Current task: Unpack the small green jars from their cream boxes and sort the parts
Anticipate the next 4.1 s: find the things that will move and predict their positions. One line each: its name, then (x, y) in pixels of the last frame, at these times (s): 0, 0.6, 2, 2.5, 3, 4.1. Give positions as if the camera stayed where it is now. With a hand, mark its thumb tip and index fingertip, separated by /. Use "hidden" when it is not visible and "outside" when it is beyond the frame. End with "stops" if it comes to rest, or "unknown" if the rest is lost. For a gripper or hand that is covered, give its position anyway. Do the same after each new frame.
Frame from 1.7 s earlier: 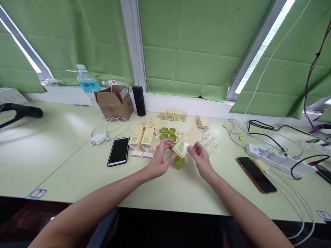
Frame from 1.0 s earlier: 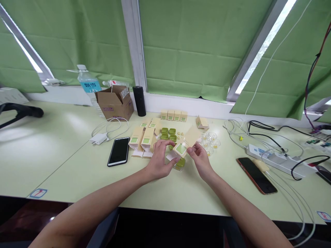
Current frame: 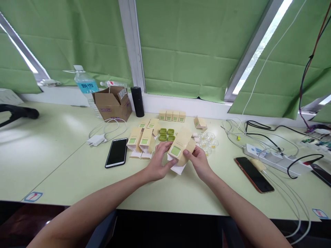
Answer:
cream carton with green label: (181, 146) (174, 140) (190, 120) stops
green square jar lid: (178, 163) (178, 163) (178, 163) (178, 163) (177, 161) (170, 145)
clear plastic jar base: (177, 168) (177, 168) (177, 168) (177, 168) (177, 167) (176, 161)
small gold ring fitting: hidden hidden (178, 161) (178, 161) hidden (171, 138)
left hand: (176, 159)/(175, 144) (170, 145)/(171, 147) (171, 153)/(173, 152) (167, 168)/(180, 151) (177, 169)/(179, 153) (167, 145)/(168, 138)
right hand: (184, 150)/(182, 145) (183, 152)/(186, 142) (195, 122)/(195, 122) (187, 147)/(186, 145) (180, 158)/(179, 157) (179, 163)/(178, 163)

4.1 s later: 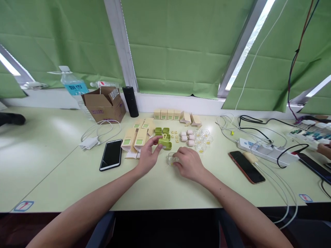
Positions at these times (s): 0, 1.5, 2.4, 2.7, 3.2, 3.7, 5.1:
clear plastic jar base: (172, 159) (210, 148) stops
pale pink rounded jar insert: hidden hidden (171, 151) (170, 151) (169, 149) (171, 148) (184, 143)
left hand: (162, 144)/(162, 137) (167, 145)/(162, 146) (168, 152)/(170, 143) (168, 152)/(171, 145) (165, 148)/(170, 147) (172, 155)/(172, 144) (165, 149)/(165, 139)
right hand: (176, 161)/(174, 161) (167, 153)/(164, 147) (172, 154)/(168, 147) (171, 155)/(167, 145) (170, 153)/(166, 143) (172, 151)/(169, 145) (185, 145)/(183, 138)

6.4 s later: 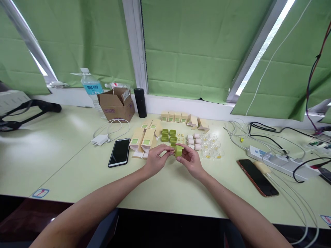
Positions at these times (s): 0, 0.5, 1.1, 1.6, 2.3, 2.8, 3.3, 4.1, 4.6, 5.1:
green square jar lid: (178, 151) (177, 152) (177, 152) (177, 151) (175, 155) (173, 160) (169, 148) (165, 146) stops
small gold ring fitting: hidden hidden (178, 152) (178, 150) (178, 152) (185, 146) (180, 143) stops
left hand: (173, 151)/(174, 151) (173, 153)/(173, 156) (173, 153)/(172, 153) (174, 155)/(174, 144) (176, 161)/(177, 152) (172, 166)/(176, 161) (168, 152)/(170, 157) (160, 149)/(163, 154) (160, 149)/(163, 154) (155, 135)/(160, 134)
right hand: (176, 158)/(176, 145) (175, 159)/(174, 146) (176, 158)/(176, 147) (176, 157)/(177, 147) (180, 155)/(177, 155) (187, 146)/(184, 147) (185, 143)/(181, 146) (185, 144)/(182, 145) (175, 170)/(176, 171) (175, 170)/(176, 172)

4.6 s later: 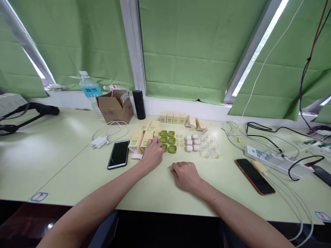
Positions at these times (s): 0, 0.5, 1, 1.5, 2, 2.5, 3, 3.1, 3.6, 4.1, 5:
cream carton with green label: (183, 119) (183, 119) (183, 119) (183, 119) (184, 120) (183, 123) (170, 160) (170, 161) (173, 161) (171, 159) (174, 162)
left hand: (160, 150)/(163, 155) (154, 136)/(159, 135) (172, 121)/(176, 115) (180, 126)/(183, 118) (182, 126)/(186, 117) (180, 127)/(175, 114) (170, 171)/(170, 150) (168, 173)/(172, 149) (171, 170)/(171, 158) (171, 166)/(172, 153) (168, 166)/(176, 160)
right hand: (174, 171)/(175, 172) (175, 171)/(175, 173) (175, 171)/(175, 172) (175, 171)/(175, 173) (175, 171)/(175, 173) (174, 171)/(173, 173) (177, 170)/(180, 173) (178, 169)/(180, 172) (183, 162)/(182, 166) (180, 160)/(180, 151) (180, 170)/(177, 152)

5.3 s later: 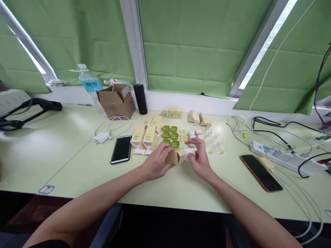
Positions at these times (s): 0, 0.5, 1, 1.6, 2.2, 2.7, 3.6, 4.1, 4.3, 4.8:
cream carton with green label: (175, 156) (175, 154) (176, 154) (175, 153) (174, 155) (175, 157) (166, 141) (171, 137) (179, 132) (190, 129)
small green jar with clear base: hidden hidden hidden (175, 153) (176, 156) (181, 157) (185, 154) stops
left hand: (171, 162)/(174, 150) (173, 162)/(172, 150) (174, 162)/(175, 144) (174, 161)/(175, 142) (174, 162)/(176, 144) (171, 161)/(180, 149) (163, 148)/(163, 133) (168, 142)/(166, 129) (172, 130)/(178, 128) (180, 143)/(177, 126)
right hand: (188, 154)/(190, 141) (188, 148)/(192, 139) (190, 150)/(187, 147) (189, 158)/(181, 163) (182, 159)/(180, 155) (180, 155)/(182, 158) (187, 152)/(186, 152) (190, 141)/(186, 135) (187, 134)/(179, 137) (189, 134)/(188, 132)

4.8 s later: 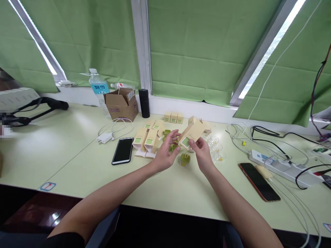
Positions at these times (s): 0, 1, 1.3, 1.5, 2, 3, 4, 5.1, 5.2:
cream carton with green label: (191, 134) (191, 138) (189, 138) (189, 139) (185, 141) (186, 143) (149, 127) stops
left hand: (181, 148)/(178, 131) (177, 153)/(178, 138) (181, 150)/(176, 139) (176, 148)/(177, 140) (180, 151)/(179, 139) (180, 147)/(178, 151) (144, 126)/(140, 131) (180, 158)/(182, 154) (181, 159)/(183, 156)
right hand: (190, 140)/(189, 137) (191, 140)/(188, 143) (189, 141)/(185, 141) (189, 141)/(186, 142) (186, 144)/(182, 143) (184, 145)/(186, 141) (188, 141)/(188, 140) (181, 166)/(182, 157) (180, 167)/(179, 157)

